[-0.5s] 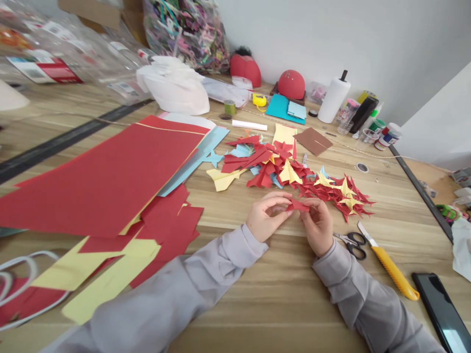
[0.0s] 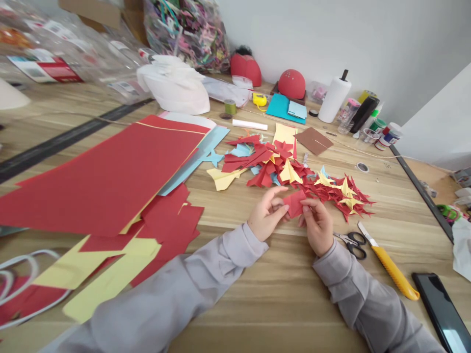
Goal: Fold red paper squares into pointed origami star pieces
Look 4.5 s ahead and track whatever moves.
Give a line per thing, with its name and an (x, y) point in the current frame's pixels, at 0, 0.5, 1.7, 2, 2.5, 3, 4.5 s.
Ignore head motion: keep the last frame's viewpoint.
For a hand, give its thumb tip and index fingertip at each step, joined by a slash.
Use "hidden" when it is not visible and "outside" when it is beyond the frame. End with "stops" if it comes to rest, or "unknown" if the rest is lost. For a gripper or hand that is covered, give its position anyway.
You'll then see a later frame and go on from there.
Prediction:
left hand: (292, 207)/(290, 190) (293, 209)/(295, 201) (293, 204)/(293, 201) (297, 212)/(295, 202) (299, 222)/(298, 201) (299, 220)/(296, 199) (291, 216)/(296, 199)
right hand: (305, 207)/(301, 204) (299, 210)/(297, 203) (295, 212)/(296, 205) (297, 209)/(297, 205) (299, 207)/(299, 204) (298, 209)/(300, 204) (296, 212)/(298, 202)

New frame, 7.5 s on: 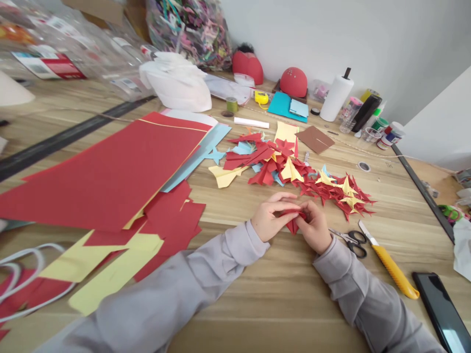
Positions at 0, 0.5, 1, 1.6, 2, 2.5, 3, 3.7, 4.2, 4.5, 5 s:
left hand: (297, 213)/(302, 209) (296, 210)/(301, 208) (294, 208)/(299, 203) (288, 195)/(293, 195) (294, 201)/(296, 200) (294, 202)/(299, 202) (296, 207)/(300, 205) (296, 210)/(301, 206) (297, 213)/(302, 207) (298, 212)/(304, 212) (291, 199)/(296, 196)

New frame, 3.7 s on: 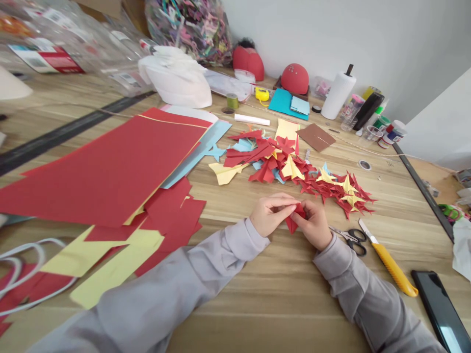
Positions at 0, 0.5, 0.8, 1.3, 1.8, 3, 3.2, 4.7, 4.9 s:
left hand: (296, 207)/(302, 204) (298, 210)/(302, 205) (298, 210)/(305, 209) (292, 197)/(297, 194) (296, 202)/(299, 200) (297, 207)/(299, 204) (298, 209)/(301, 207) (289, 207)/(299, 202) (293, 208)/(299, 206)
right hand: (290, 212)/(294, 215) (290, 211)/(293, 212) (290, 214)/(293, 213) (295, 206)/(299, 205) (297, 206)/(300, 204) (295, 209)/(298, 206) (293, 211)/(295, 209) stops

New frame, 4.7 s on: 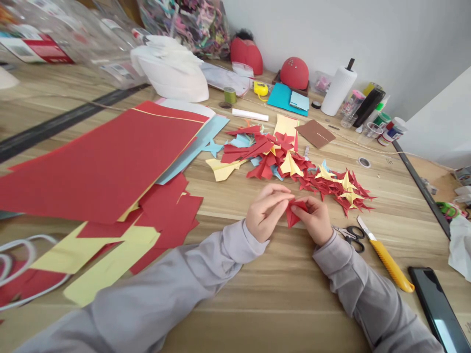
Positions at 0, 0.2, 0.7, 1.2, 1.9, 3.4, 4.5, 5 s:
folded red origami paper piece: (294, 213) (295, 213) (291, 217) (291, 217) (295, 208) (294, 205) (291, 208) (295, 203)
right hand: (292, 207)/(293, 206) (292, 207)/(292, 207) (289, 212)/(289, 213) (289, 212)/(288, 212) (295, 203)/(297, 202) (297, 205)/(297, 196) (290, 212)/(290, 208) (295, 205)/(295, 197)

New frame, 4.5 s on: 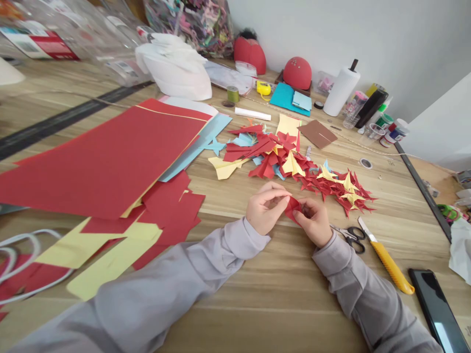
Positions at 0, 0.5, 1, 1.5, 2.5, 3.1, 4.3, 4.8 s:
left hand: (290, 197)/(295, 197) (293, 201)/(296, 193) (291, 196)/(293, 193) (293, 198)/(294, 195) (299, 206)/(298, 197) (295, 200)/(294, 202) (291, 199)/(293, 198) (290, 195)/(293, 195)
right hand: (292, 212)/(291, 208) (296, 205)/(297, 197) (304, 198)/(299, 194) (299, 199)/(298, 195) (295, 207)/(297, 204) (293, 209)/(294, 206) (298, 205)/(297, 209) (293, 208)/(292, 208)

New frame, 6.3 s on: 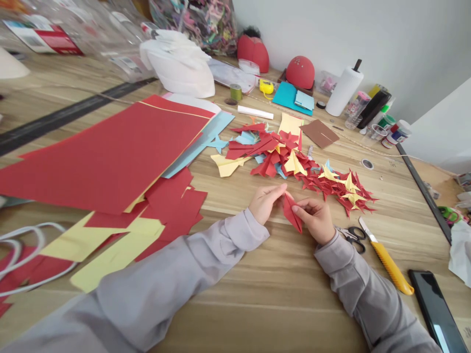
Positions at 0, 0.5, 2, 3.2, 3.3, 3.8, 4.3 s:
folded red origami paper piece: (291, 212) (292, 209) (297, 198) (301, 198) (302, 199) (300, 206) (299, 210)
left hand: (288, 185)/(293, 200) (297, 196)/(294, 198) (297, 206)/(295, 190) (299, 199)/(297, 197) (298, 200)/(297, 198) (299, 204)/(298, 205) (300, 205)/(296, 209)
right hand: (292, 209)/(292, 209) (293, 207)/(293, 203) (310, 196)/(300, 196) (303, 199)/(305, 200) (302, 199)/(303, 202) (302, 199)/(301, 203) (299, 202)/(300, 209)

